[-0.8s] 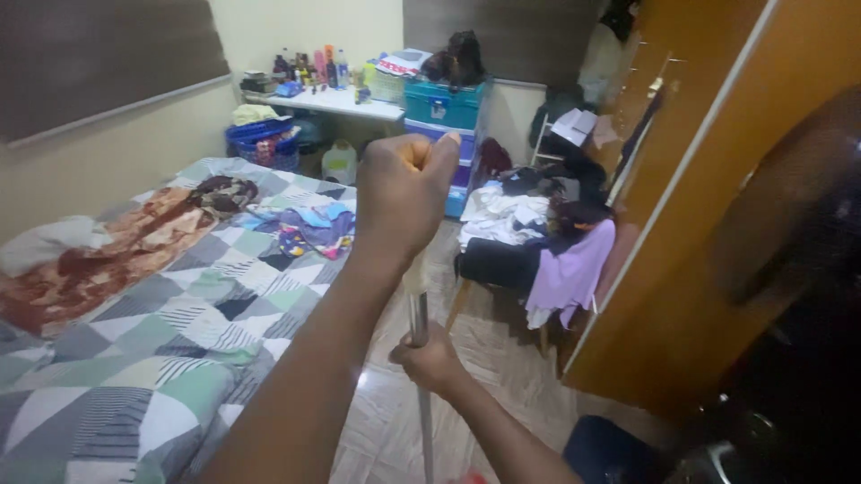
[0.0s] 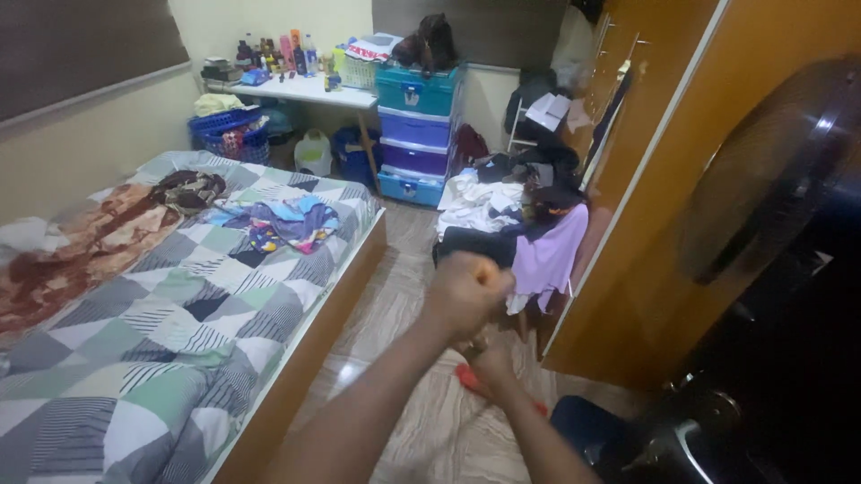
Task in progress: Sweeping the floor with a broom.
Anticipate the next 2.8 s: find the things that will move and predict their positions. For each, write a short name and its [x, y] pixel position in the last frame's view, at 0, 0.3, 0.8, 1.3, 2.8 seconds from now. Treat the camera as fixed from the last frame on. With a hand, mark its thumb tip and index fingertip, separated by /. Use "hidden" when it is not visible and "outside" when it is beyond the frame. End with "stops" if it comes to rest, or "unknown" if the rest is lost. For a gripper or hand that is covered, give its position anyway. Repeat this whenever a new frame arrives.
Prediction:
red broom with metal handle: [476, 344] [458, 331] [412, 310] [395, 329] [470, 399]
left hand: [512, 276]/[494, 299] [497, 200]/[478, 237] [470, 148]/[445, 199] [427, 231]/[414, 256] [538, 277]/[521, 318]
right hand: [457, 350]/[468, 347] [432, 343]/[446, 342] [393, 301]/[401, 300] [372, 312]/[373, 296] [429, 387]/[435, 393]

